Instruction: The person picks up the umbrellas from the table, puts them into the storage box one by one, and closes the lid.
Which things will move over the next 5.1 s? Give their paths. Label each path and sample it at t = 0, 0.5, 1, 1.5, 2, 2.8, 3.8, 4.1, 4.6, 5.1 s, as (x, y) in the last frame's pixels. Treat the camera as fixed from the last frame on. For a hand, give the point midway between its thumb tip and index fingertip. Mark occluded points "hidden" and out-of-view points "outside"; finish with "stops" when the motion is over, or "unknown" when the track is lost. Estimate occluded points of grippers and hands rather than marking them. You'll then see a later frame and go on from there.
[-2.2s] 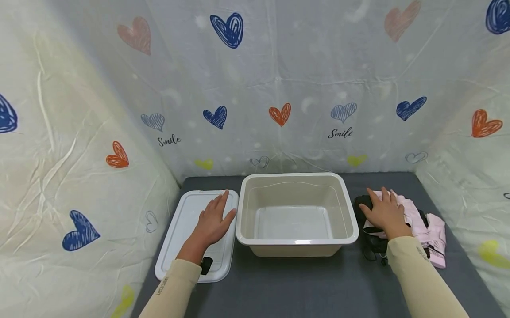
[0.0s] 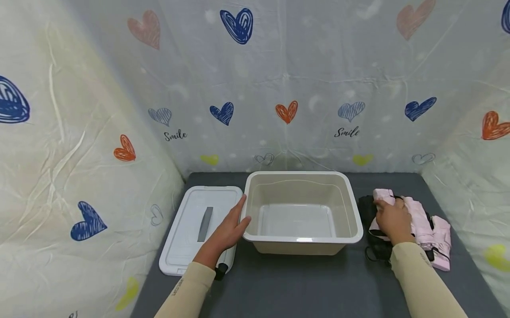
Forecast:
pink folded umbrella with black lining: (384, 210) (379, 194) (370, 180) (347, 177) (313, 184) (282, 197) (270, 214) stops
right hand: (360, 203) (357, 186) (348, 173) (324, 170) (291, 176) (261, 191) (249, 208) (250, 206) (254, 198) (273, 191)

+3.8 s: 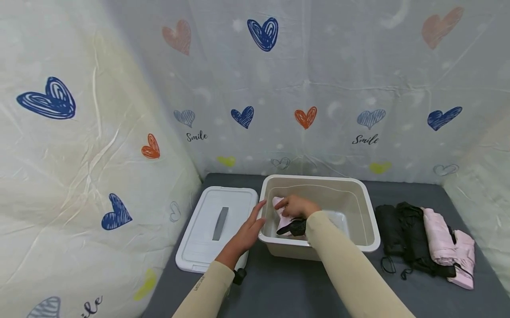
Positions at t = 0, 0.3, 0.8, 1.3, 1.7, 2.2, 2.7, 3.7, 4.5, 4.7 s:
right hand: (264, 210) (265, 207) (270, 201) (290, 194) (310, 190) (344, 189) (364, 204) (365, 220) (360, 224) (360, 223)

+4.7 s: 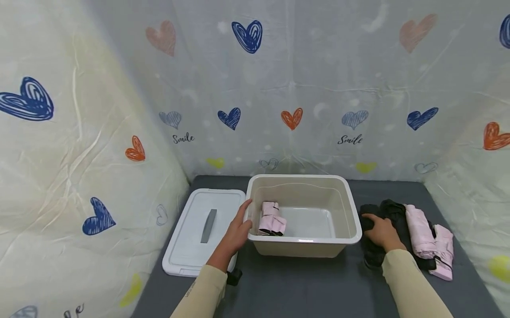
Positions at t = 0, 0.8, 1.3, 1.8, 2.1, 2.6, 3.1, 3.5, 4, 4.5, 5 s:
black folded umbrella: (372, 230) (377, 216) (377, 210) (366, 202) (353, 198) (333, 194) (317, 196) (309, 200) (300, 204) (293, 207) (289, 213)
right hand: (347, 221) (351, 208) (350, 202) (340, 197) (329, 194) (310, 191) (294, 194) (287, 199) (279, 206) (276, 209) (272, 213)

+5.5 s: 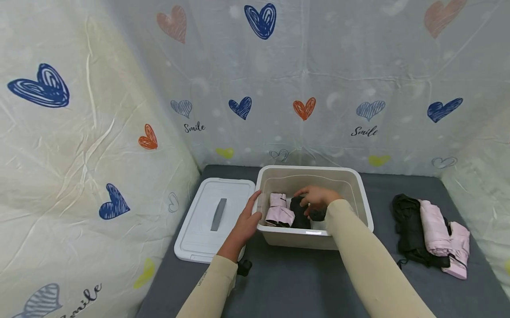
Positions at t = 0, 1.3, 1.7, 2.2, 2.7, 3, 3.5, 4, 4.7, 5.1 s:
right hand: (282, 199) (311, 191) (327, 190) (346, 190) (364, 194) (374, 197) (386, 204) (396, 211) (400, 216) (401, 216)

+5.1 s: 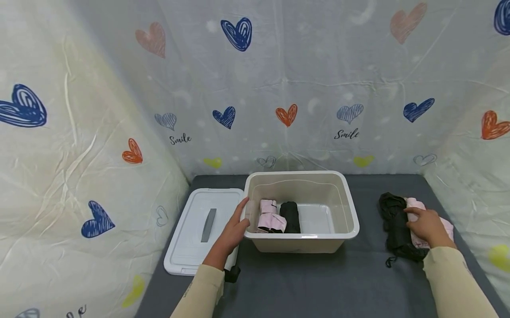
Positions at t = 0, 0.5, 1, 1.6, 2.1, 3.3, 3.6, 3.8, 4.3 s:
pink rolled umbrella with wrist loop: (418, 223) (419, 221) (411, 214) (396, 205) (374, 197) (326, 192) (318, 196) (316, 199) (313, 202)
right hand: (387, 215) (389, 212) (381, 205) (369, 197) (350, 190) (304, 189) (296, 193) (294, 197) (292, 202)

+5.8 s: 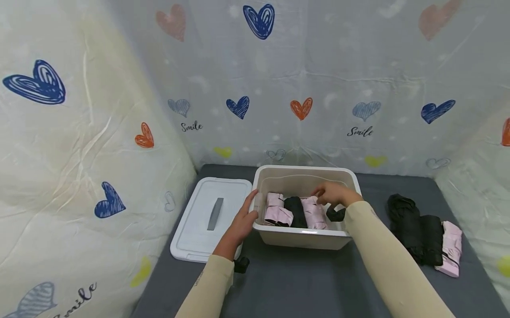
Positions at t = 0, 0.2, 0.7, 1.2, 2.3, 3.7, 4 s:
right hand: (298, 197) (300, 196) (309, 193) (321, 191) (359, 196) (380, 213) (380, 216)

